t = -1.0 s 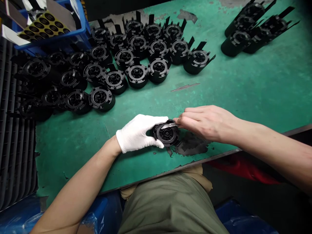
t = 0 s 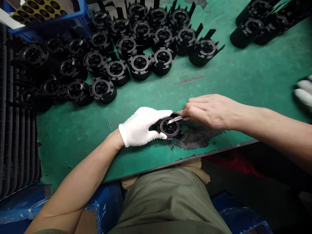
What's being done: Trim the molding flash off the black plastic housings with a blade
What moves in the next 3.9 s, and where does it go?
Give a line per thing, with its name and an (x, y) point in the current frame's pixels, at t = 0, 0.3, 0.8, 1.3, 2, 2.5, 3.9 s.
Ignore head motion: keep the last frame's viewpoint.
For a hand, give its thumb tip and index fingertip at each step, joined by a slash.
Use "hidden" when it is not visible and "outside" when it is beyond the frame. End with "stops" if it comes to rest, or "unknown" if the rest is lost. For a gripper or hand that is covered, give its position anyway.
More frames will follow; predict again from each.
right hand: (186, 117)/(185, 119) (186, 122)/(187, 121) (186, 118)/(188, 122) (188, 118)/(188, 122) (191, 114)/(191, 123) (185, 117)/(186, 119) (190, 115)/(190, 122)

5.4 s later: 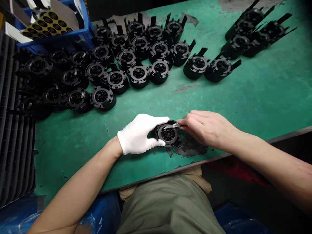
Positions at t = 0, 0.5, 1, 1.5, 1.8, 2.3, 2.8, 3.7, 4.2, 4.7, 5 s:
black plastic housing: (168, 134) (168, 134) (168, 134) (167, 134) (165, 135) (160, 141) stops
metal trimming knife: (175, 125) (183, 125) (177, 129) (176, 125) (185, 127) (173, 133) (173, 134) (176, 131) (173, 131) stops
left hand: (167, 146)/(170, 120) (168, 146)/(171, 123) (168, 145)/(171, 124) (165, 143)/(171, 120) (159, 135)/(166, 117) (159, 132)/(165, 127) stops
right hand: (182, 126)/(184, 127) (187, 127)/(187, 127) (183, 129)/(183, 128) (183, 125)/(180, 124) (191, 127)/(184, 121) (186, 133)/(178, 131) (191, 132)/(178, 133) (186, 132)/(179, 130) (182, 130)/(175, 128) (183, 126)/(176, 128) (184, 127)/(177, 129)

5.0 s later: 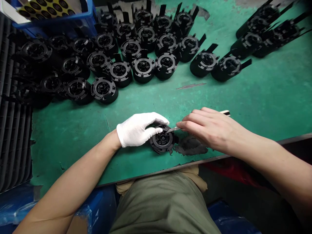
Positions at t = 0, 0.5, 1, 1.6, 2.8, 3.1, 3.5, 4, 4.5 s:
black plastic housing: (162, 138) (162, 138) (167, 133) (162, 130) (159, 127) stops
metal trimming knife: (175, 129) (178, 132) (184, 125) (201, 127) (174, 122) (170, 122) (170, 123) (172, 126) (173, 128)
left hand: (161, 129)/(167, 124) (160, 129)/(167, 124) (160, 127)/(170, 119) (153, 125)/(154, 126) (162, 147)/(167, 115) (163, 146)/(168, 120) (163, 146)/(166, 121) (163, 147)/(167, 120) (162, 146)/(167, 118)
right hand: (187, 125)/(180, 127) (189, 132)/(183, 131) (191, 134)/(186, 124) (205, 136)/(199, 129) (182, 126)/(175, 122) (179, 124)/(172, 120) (183, 125)/(174, 121) (184, 129)/(177, 125) (188, 134)/(179, 127)

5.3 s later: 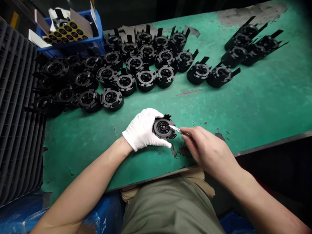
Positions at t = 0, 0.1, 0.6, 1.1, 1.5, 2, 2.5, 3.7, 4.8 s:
metal trimming knife: (179, 130) (178, 129) (186, 138) (176, 125) (176, 125) (175, 124) (176, 124) (175, 126) (176, 129)
right hand: (185, 139)/(182, 132) (182, 135)/(179, 130) (192, 142)/(188, 135) (185, 129)/(179, 124) (188, 127)/(179, 123) (184, 127)/(178, 124) (184, 127)/(179, 123) (188, 129)/(180, 126) (188, 134)/(182, 133)

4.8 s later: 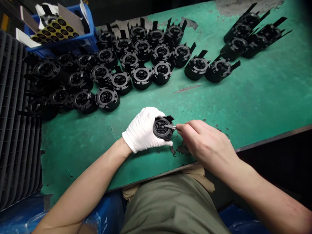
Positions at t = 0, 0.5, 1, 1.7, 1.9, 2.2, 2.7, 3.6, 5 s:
metal trimming knife: (174, 127) (174, 131) (175, 132) (179, 132) (179, 126) (175, 127) (176, 128) (177, 130) (174, 124)
left hand: (172, 147)/(164, 117) (170, 146)/(167, 116) (170, 146)/(166, 114) (175, 147)/(157, 124) (173, 148)/(150, 135) (174, 153)/(170, 112) (173, 149)/(170, 114) (173, 149)/(171, 115) (174, 143)/(163, 119)
right hand: (186, 132)/(180, 131) (188, 138)/(180, 139) (184, 137)/(182, 139) (184, 138)/(182, 133) (184, 132)/(180, 127) (183, 130)/(179, 126) (184, 132)/(180, 127) (189, 131)/(179, 130) (185, 129)/(177, 125)

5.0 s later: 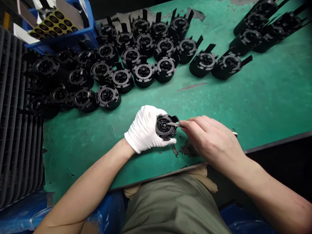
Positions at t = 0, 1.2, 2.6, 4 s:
black plastic housing: (166, 127) (164, 123) (168, 121) (168, 121)
metal trimming knife: (177, 124) (182, 132) (187, 117) (181, 124)
left hand: (177, 144)/(165, 119) (178, 142)/(161, 110) (177, 141)/(165, 106) (176, 139)/(166, 109)
right hand: (189, 130)/(181, 125) (187, 140)/(184, 133) (195, 124)/(188, 117) (196, 127)/(182, 124)

